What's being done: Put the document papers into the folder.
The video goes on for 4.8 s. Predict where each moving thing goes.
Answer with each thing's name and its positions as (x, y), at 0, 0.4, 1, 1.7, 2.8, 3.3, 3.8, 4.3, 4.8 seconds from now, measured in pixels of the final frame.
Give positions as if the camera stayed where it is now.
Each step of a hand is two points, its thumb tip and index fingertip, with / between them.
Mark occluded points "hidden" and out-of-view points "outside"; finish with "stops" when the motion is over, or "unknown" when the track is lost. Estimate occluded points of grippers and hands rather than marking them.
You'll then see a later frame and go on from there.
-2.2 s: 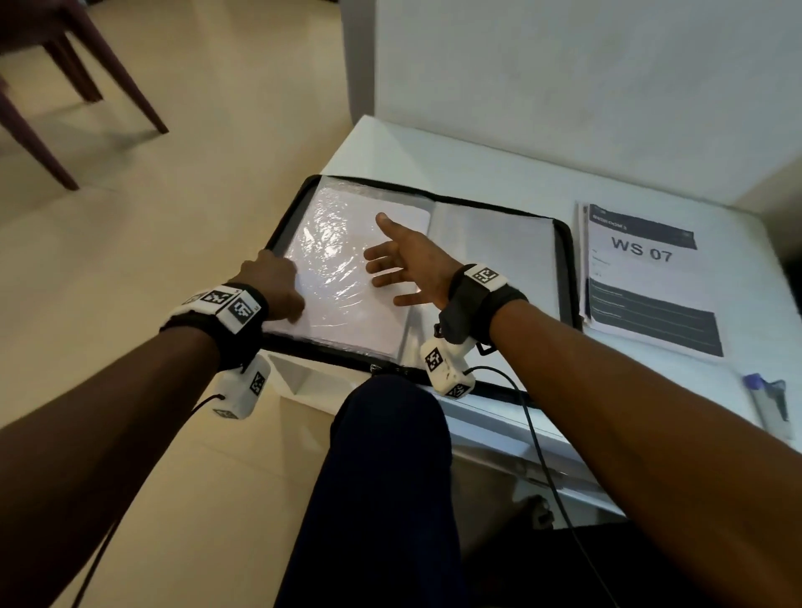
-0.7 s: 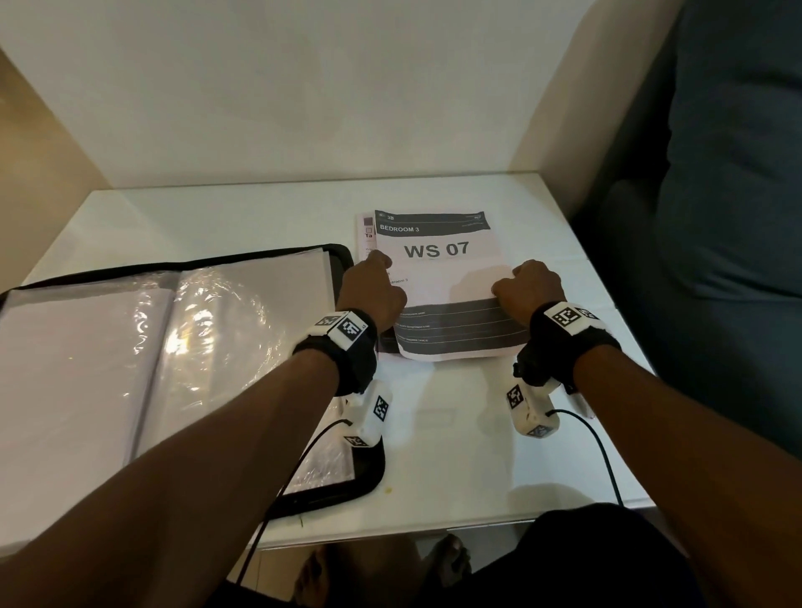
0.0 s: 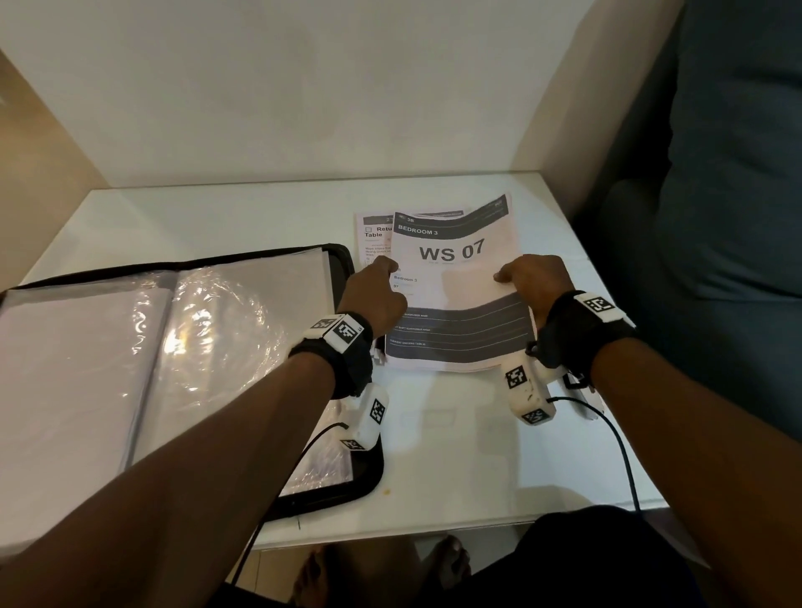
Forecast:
black zip folder with clear sleeves: (150, 389) (150, 389) (150, 389) (150, 389) (165, 400) (162, 397) (173, 403) (186, 402) (190, 402)
WS 07 document papers: (454, 286) (447, 237) (305, 188) (264, 217) (288, 132) (270, 103) (169, 141) (196, 162) (198, 180)
left hand: (393, 297)/(392, 267) (396, 260)/(365, 232) (253, 193)/(252, 188) (236, 233)/(235, 220) (230, 303)/(237, 284) (234, 271)/(237, 261) (238, 274)/(243, 274) (182, 274)/(185, 272) (170, 266)/(171, 266)
right hand: (497, 269)/(508, 272) (504, 245)/(505, 230) (375, 252)/(388, 219) (349, 231)/(361, 218) (341, 164)/(344, 167) (324, 140)/(331, 140) (232, 163)/(245, 158) (255, 169)/(278, 159) (256, 180)/(282, 165)

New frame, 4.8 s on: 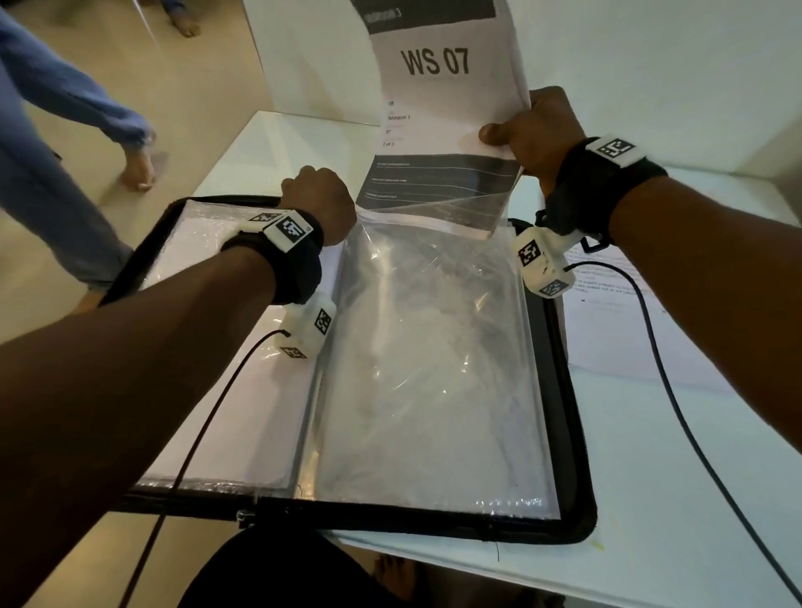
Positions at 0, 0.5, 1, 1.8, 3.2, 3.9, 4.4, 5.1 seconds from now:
WS 07 document papers: (441, 113) (439, 114) (432, 122) (434, 163) (433, 251) (434, 269) (427, 275) (425, 347)
left hand: (345, 209)/(340, 209) (347, 213)/(341, 223) (456, 211)/(452, 212) (481, 216)/(476, 213) (423, 209)/(426, 212) (423, 212)/(433, 216) (404, 214)/(427, 219) (413, 217)/(424, 205)
right hand: (477, 127)/(499, 115) (469, 136)/(488, 114) (460, 139)/(465, 123) (466, 180)/(465, 177) (487, 196)/(487, 194) (494, 204)/(491, 196) (440, 178)/(446, 177) (434, 204)/(443, 217)

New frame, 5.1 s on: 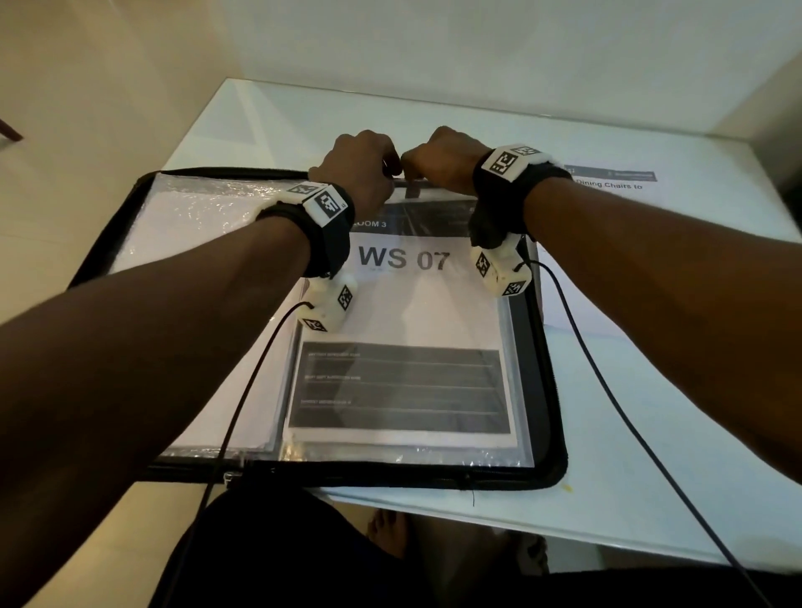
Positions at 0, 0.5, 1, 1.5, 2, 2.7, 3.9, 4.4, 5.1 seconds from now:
black zip folder with clear sleeves: (303, 320) (297, 314) (296, 314) (298, 327) (288, 305) (300, 305) stops
WS 07 document papers: (403, 311) (396, 313) (393, 311) (264, 252) (177, 299) hidden hidden hidden hidden
Return Dining Chairs document papers: (601, 257) (601, 257) (601, 257) (601, 257) (601, 257) (601, 257) (656, 243) (679, 249) (669, 250)
left hand: (386, 179)/(397, 168) (381, 168)/(393, 171) (377, 163)/(370, 149) (120, 130)/(258, 201) (55, 349)/(78, 312) (277, 301)/(284, 278) (578, 249)/(559, 215) (584, 228)/(564, 183) (578, 214)/(579, 199)
right hand: (406, 166)/(417, 179) (432, 145)/(436, 149) (501, 198)/(440, 236) (312, 173)/(232, 226) (47, 243)/(110, 303) (347, 232)/(338, 286) (687, 254)/(700, 254) (752, 246)/(743, 256) (694, 259)/(695, 263)

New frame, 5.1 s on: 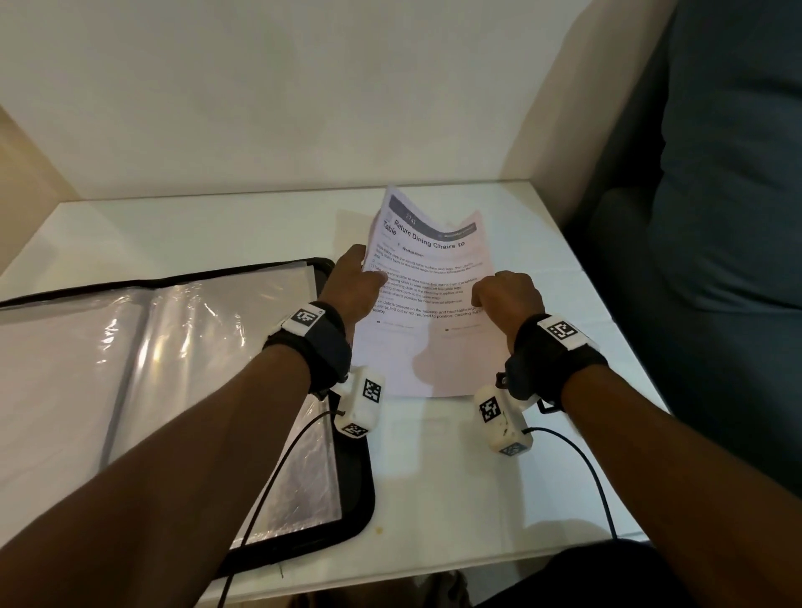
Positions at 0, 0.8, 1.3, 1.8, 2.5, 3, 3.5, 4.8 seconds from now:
black zip folder with clear sleeves: (128, 407) (128, 407) (128, 407) (133, 428) (118, 433) (140, 432) (141, 430) (110, 433)
Return Dining Chairs document papers: (430, 298) (320, 230) (305, 216) (296, 171) (176, 137) (198, 189) (185, 240) (205, 281)
left hand: (380, 276)/(381, 262) (257, 248)/(249, 218) (173, 311)/(189, 286) (198, 336)/(202, 303) (210, 279)/(222, 269) (151, 291)/(149, 295) (148, 291)/(148, 293) (236, 257)/(236, 259)
right hand: (478, 295)/(481, 298) (373, 266)/(366, 240) (354, 240)/(351, 218) (343, 199)/(355, 195) (237, 160)/(253, 159) (259, 199)/(275, 196) (252, 225)/(257, 222) (264, 245)/(270, 234)

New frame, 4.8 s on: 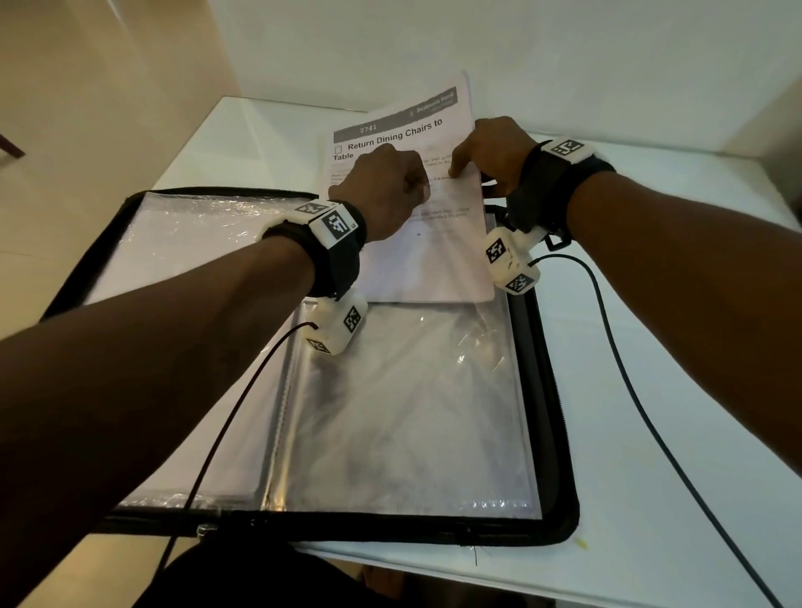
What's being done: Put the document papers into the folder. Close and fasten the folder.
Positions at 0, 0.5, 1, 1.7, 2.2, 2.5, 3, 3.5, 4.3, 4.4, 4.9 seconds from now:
black zip folder with clear sleeves: (298, 353) (296, 354) (292, 350) (289, 342) (290, 349) (290, 349) (290, 349) (291, 334) (218, 401) (216, 408) (452, 326)
Return Dining Chairs document papers: (411, 207) (416, 241) (397, 291) (401, 354) (403, 369) stops
left hand: (424, 187)/(424, 190) (416, 193)/(415, 195) (396, 199)/(399, 201) (391, 197)/(389, 192) (401, 229)/(384, 189) (397, 267)/(375, 211) (127, 375)/(105, 331) outside outside unknown
right hand: (452, 180)/(452, 168) (456, 153)/(461, 122) (434, 176)/(429, 171) (397, 199)/(399, 209) (424, 221)/(432, 189) (461, 292)/(479, 235) (380, 422)/(394, 372) (61, 473)/(117, 407) outside outside (600, 343)/(551, 372)

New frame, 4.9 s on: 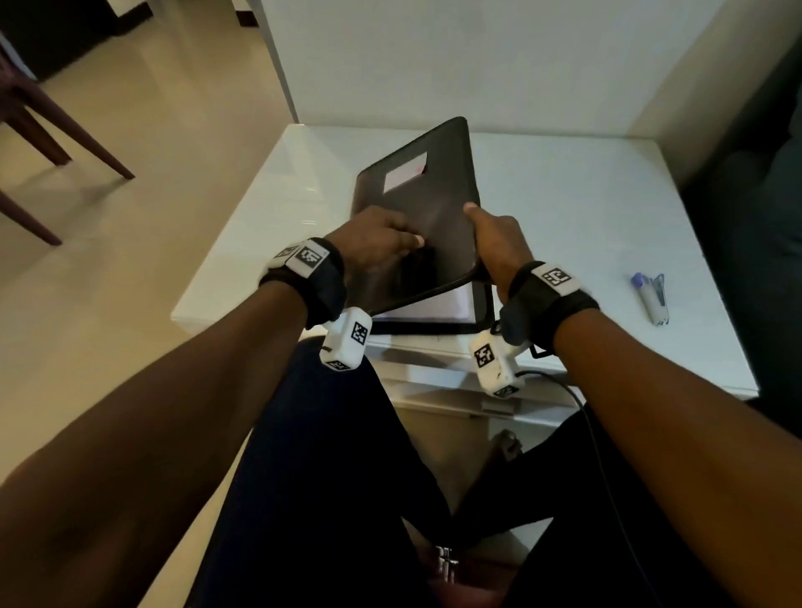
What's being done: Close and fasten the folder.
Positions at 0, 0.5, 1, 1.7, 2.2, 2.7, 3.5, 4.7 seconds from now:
black zip folder with clear sleeves: (420, 226) (422, 246) (438, 230) stops
left hand: (419, 236)/(427, 234) (370, 292)/(369, 279) (379, 270)/(387, 243) (357, 302)/(373, 264) (356, 298)/(370, 259) (359, 308)/(372, 257) (360, 308)/(376, 257) (422, 303)/(452, 259)
right hand: (462, 205)/(457, 232) (487, 284)/(485, 282) (493, 271)/(496, 264) (359, 300)/(362, 283) (357, 304)/(363, 303) (390, 308)/(395, 307) (442, 304)/(450, 310) (486, 307)/(492, 316)

